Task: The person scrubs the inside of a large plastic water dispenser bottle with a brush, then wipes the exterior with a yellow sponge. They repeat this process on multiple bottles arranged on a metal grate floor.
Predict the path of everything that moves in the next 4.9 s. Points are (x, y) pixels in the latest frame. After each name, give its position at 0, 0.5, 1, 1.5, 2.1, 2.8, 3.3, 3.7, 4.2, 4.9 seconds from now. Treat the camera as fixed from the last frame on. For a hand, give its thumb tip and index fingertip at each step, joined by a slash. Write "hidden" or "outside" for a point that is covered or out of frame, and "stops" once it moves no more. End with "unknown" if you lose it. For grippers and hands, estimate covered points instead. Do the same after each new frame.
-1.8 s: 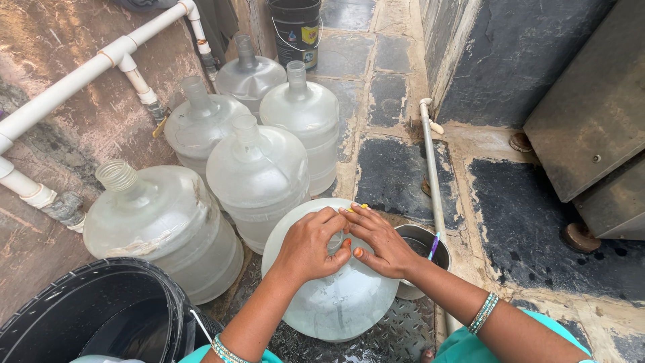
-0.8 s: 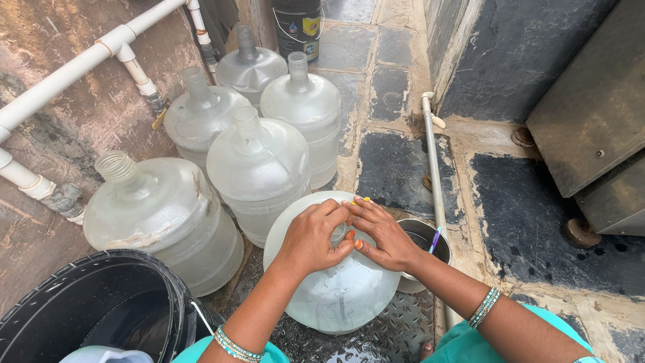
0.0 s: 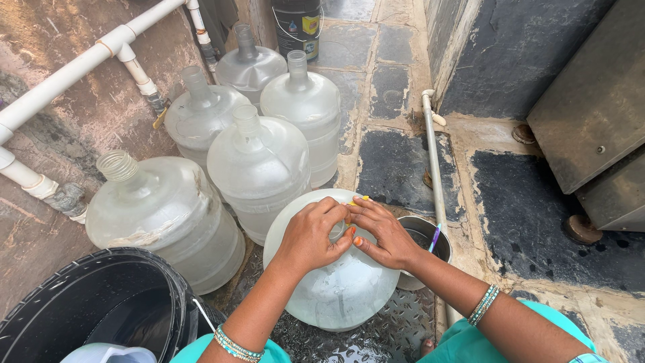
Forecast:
large clear plastic water bottle: (332, 261) (329, 255) (337, 246) (352, 225) (356, 234) (340, 256) (343, 258) (356, 256) (359, 240) (351, 200)
yellow sponge: (359, 201) (353, 209) (359, 205) (368, 193) (365, 199) (336, 217) (365, 197) (398, 191) (371, 183) (370, 175)
small steel pot with a purple toothbrush: (419, 250) (419, 250) (419, 245) (419, 231) (425, 222) (431, 222) stops
left hand: (349, 232)/(348, 217) (354, 224)/(342, 216) (346, 214)/(340, 214) (349, 207)/(347, 207) (336, 212)/(336, 205) (320, 196)/(315, 198) (341, 191)/(337, 191) (373, 189)/(368, 185) (349, 185)/(342, 185) (341, 187)/(335, 184)
right hand: (355, 241)/(345, 219) (352, 237)/(346, 208) (416, 281)/(423, 256) (417, 260)/(418, 257) (410, 235)/(416, 226) (313, 259)/(339, 213) (340, 225)/(353, 193) (384, 207)/(389, 183) (361, 203)/(358, 182) (354, 201)/(356, 177)

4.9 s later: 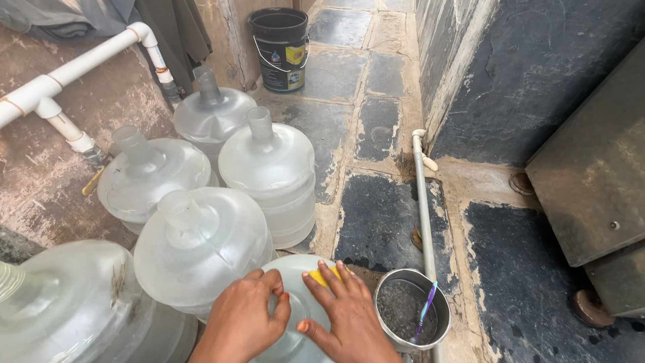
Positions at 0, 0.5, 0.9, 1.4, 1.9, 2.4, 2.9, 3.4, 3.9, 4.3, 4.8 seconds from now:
large clear plastic water bottle: (294, 318) (293, 360) outside outside outside outside outside outside outside outside outside
yellow sponge: (324, 274) (318, 299) (330, 293) (353, 332) outside outside (358, 349) (360, 327) (362, 335) (364, 342) (367, 352)
left hand: (281, 298)/(275, 291) (277, 287)/(271, 288) (253, 302)/(246, 303) (247, 311)/(241, 312) (251, 306)/(244, 306) (264, 330)/(260, 329) (244, 329)/(236, 327) (240, 343)/(231, 340) (216, 328)/(209, 329) (215, 325)/(210, 324) (213, 312)/(210, 311)
right hand: (297, 320)/(308, 273) (281, 344)/(298, 292) (354, 307)/(332, 278) outside/(360, 318) outside (399, 340)/(376, 327) outside/(376, 337) (393, 362)/(364, 316) outside/(374, 360) outside/(405, 354) outside/(373, 341)

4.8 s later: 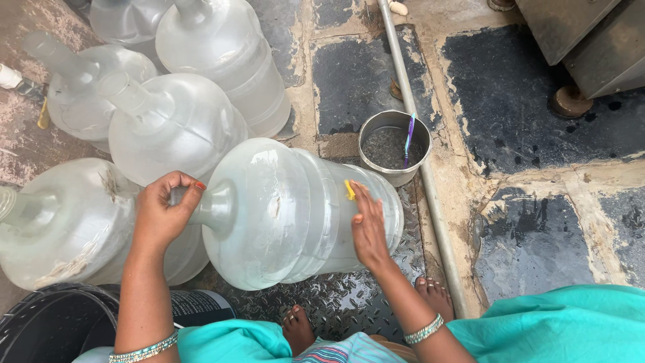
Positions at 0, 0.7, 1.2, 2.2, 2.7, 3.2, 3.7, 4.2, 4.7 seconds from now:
yellow sponge: (350, 190) (359, 199) (367, 200) (381, 203) (405, 206) (408, 200) (368, 202) (305, 214) (284, 270)
left hand: (199, 187)/(198, 189) (195, 187)/(196, 188) (191, 188)/(191, 188) (194, 188)/(195, 190) (192, 189)/(196, 190) (192, 187)/(193, 194) (193, 185)/(191, 191) (200, 180)/(191, 182) (222, 185)/(206, 182)
right hand: (361, 218)/(356, 184) (355, 231)/(361, 196) (432, 210)/(390, 214) (372, 230)/(379, 200) (412, 219)/(411, 207) (430, 210)/(409, 204) (356, 234)/(366, 202) (303, 285)/(306, 214) (261, 341)/(263, 273)

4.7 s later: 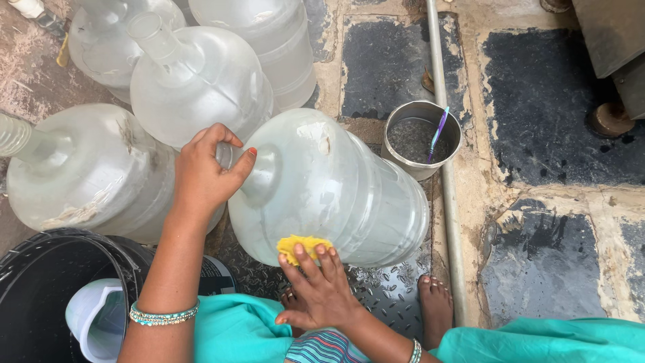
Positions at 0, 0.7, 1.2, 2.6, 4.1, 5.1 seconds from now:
large clear plastic water bottle: (322, 192) (319, 186) (319, 179) (336, 194) (345, 200) (329, 187)
yellow sponge: (303, 249) (285, 208) (423, 127) (427, 117) (351, 127) (402, 77)
left hand: (251, 153)/(234, 148) (257, 149)/(244, 143) (268, 146)/(254, 139) (291, 136)/(278, 128) (337, 122)/(332, 117) (311, 111)/(301, 106)
right hand: (272, 316)/(283, 248) (299, 246)/(277, 222) (411, 126)/(420, 118) (441, 105)/(441, 100) (360, 127)/(352, 119) (401, 92)/(404, 82)

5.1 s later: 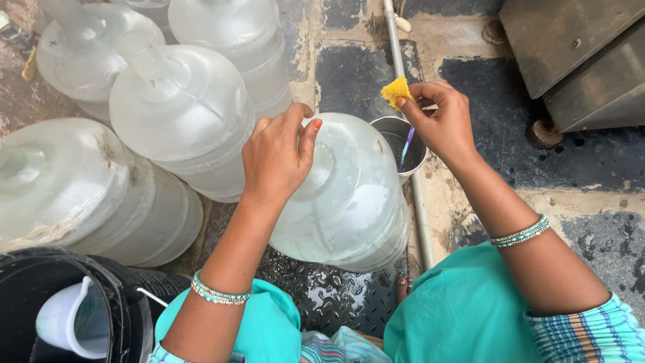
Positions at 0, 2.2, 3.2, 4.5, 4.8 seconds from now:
large clear plastic water bottle: (336, 194) (312, 185) (294, 185) (299, 187) (300, 191)
yellow sponge: (397, 93) (331, 168) (270, 207) (364, 185) (372, 185)
left hand: (320, 122)/(309, 118) (272, 146)/(263, 147) (241, 133)/(235, 141) (235, 145)/(228, 144) (236, 145)/(230, 145)
right hand: (396, 106)/(398, 97) (329, 234)/(318, 190) (258, 283)/(257, 214) (366, 219)/(367, 177) (380, 204)/(373, 177)

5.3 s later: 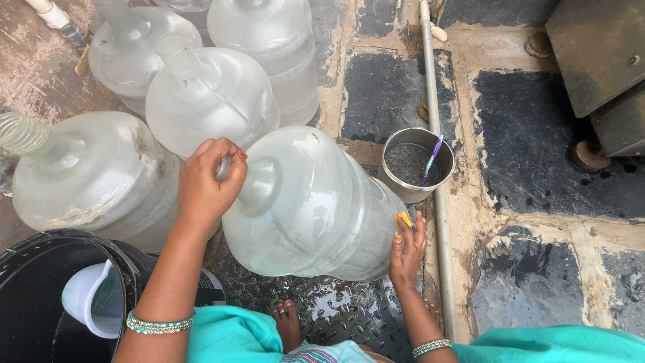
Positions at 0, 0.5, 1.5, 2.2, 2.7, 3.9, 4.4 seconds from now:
large clear plastic water bottle: (308, 205) (311, 202) (315, 201) (318, 209) (321, 208) (317, 200) (323, 205)
yellow sponge: (404, 220) (408, 227) (410, 215) (395, 213) (378, 212) (360, 219) (372, 206)
left hand: (239, 156)/(236, 158) (232, 159)/(233, 159) (227, 159)/(227, 159) (229, 159)/(225, 161) (232, 158)/(227, 162) (235, 152)/(223, 155) (258, 160)/(247, 157)
right hand: (393, 229)/(398, 207) (393, 243)/(410, 223) (421, 228)/(412, 212) (449, 246)/(404, 235) (370, 262)/(381, 214) (364, 275)/(367, 223) (376, 251)/(366, 205)

